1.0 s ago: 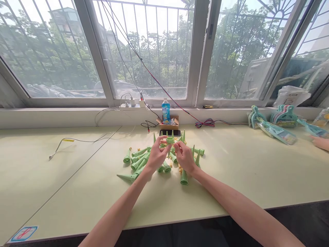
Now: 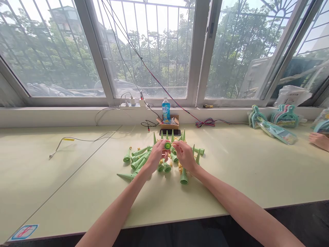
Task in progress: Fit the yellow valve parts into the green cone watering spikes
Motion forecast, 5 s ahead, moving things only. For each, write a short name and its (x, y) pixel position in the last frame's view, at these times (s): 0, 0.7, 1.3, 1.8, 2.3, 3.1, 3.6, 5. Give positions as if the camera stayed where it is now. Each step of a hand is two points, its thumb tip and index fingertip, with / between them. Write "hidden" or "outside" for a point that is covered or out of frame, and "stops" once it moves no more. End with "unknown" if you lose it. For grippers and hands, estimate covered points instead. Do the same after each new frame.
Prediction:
left hand: (168, 141)/(171, 142) (174, 147)/(174, 140) (169, 143)/(168, 143) (170, 140)/(170, 144) (173, 144)/(170, 141) (163, 137)/(170, 142) (170, 141)/(170, 142) (166, 138)/(167, 147)
right hand: (175, 144)/(171, 147) (177, 142)/(183, 152) (176, 144)/(174, 148) (176, 144)/(173, 148) (176, 144)/(177, 151) (175, 144)/(171, 147) (173, 145)/(173, 151) (174, 145)/(170, 145)

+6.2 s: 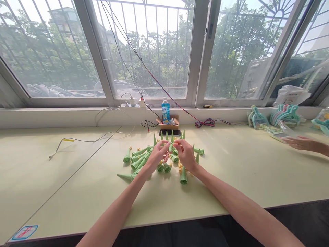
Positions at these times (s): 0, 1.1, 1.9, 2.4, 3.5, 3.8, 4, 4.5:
green cone watering spike: (170, 147) (168, 142) (167, 145) (167, 146) (171, 140) (172, 139) (172, 141) (171, 143)
left hand: (172, 143)/(171, 144) (173, 145)/(170, 139) (165, 138)/(169, 147) (167, 141)/(171, 145) (175, 147)/(171, 135) (175, 150)/(170, 133) (174, 150)/(174, 137) (175, 150)/(174, 141)

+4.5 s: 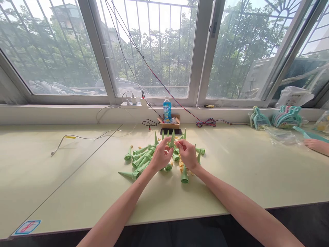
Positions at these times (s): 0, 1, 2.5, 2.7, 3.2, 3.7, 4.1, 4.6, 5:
left hand: (176, 148)/(175, 140) (165, 136)/(168, 137) (175, 143)/(173, 141) (176, 146)/(174, 140) (166, 137)/(168, 141) (170, 138)/(170, 144) (172, 141)/(172, 142) (174, 143)/(174, 139) (175, 146)/(174, 139)
right hand: (177, 142)/(175, 146) (176, 143)/(175, 147) (175, 144)/(176, 150) (176, 143)/(178, 151) (177, 143)/(176, 147) (175, 144)/(173, 147) (176, 144)/(175, 148) (177, 143)/(177, 149) (177, 142)/(181, 151)

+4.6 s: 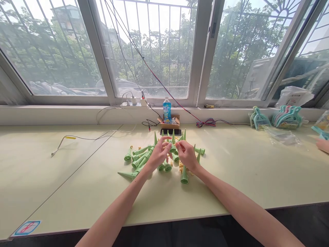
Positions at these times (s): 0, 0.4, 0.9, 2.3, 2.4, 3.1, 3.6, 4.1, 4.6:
green cone watering spike: (173, 148) (172, 140) (172, 139) (172, 141) (172, 141) (169, 143) (168, 147) (169, 148) (172, 139)
left hand: (174, 144)/(173, 139) (175, 146)/(174, 139) (174, 146)/(173, 136) (176, 146)/(173, 139) (176, 147)/(174, 139) (166, 136)/(169, 142) (169, 142)/(170, 143) (172, 142)/(170, 140) (176, 148)/(173, 137)
right hand: (177, 144)/(176, 149) (177, 143)/(181, 151) (178, 142)/(182, 151) (178, 142)/(181, 150) (179, 142)/(182, 151) (178, 143)/(174, 146) (175, 144)/(171, 146) (175, 144)/(176, 150) (177, 141)/(183, 151)

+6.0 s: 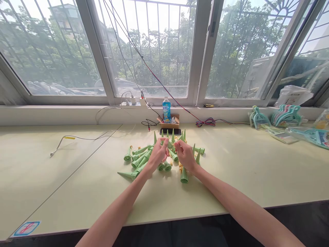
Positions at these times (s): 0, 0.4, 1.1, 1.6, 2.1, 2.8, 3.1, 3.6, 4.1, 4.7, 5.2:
left hand: (169, 139)/(169, 140) (173, 142)/(171, 143) (175, 147)/(172, 139) (166, 137)/(171, 142) (170, 143)/(171, 143) (172, 142)/(169, 136) (168, 138)/(170, 144) (172, 142)/(170, 144) (175, 148)/(173, 140) (174, 142)/(170, 139) (171, 141)/(171, 143)

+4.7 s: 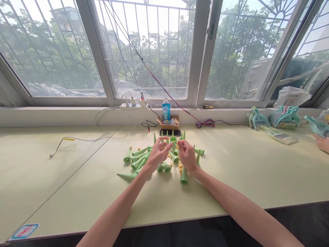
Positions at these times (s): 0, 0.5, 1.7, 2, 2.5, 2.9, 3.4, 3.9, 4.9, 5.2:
green cone watering spike: (173, 140) (169, 146) (171, 140) (169, 140) (170, 144) (169, 144) (169, 147) (170, 145) (172, 142) (166, 145)
small yellow valve part: (177, 142) (174, 146) (176, 143) (173, 144) (174, 145) (173, 145) (173, 145) (175, 145) (176, 142) (171, 145)
left hand: (174, 144)/(170, 140) (171, 142)/(171, 144) (175, 148)/(170, 136) (173, 146)/(169, 137) (166, 139)/(167, 144) (169, 141)/(170, 147) (172, 143)/(169, 147) (175, 148)/(172, 141) (167, 137)/(167, 141) (166, 138)/(170, 143)
right hand: (179, 142)/(178, 149) (177, 144)/(173, 149) (177, 142)/(181, 151) (173, 144)/(178, 153) (176, 144)/(175, 150) (175, 144)/(174, 149) (175, 145)/(175, 151) (176, 143)/(180, 152) (177, 143)/(176, 148) (173, 146)/(170, 149)

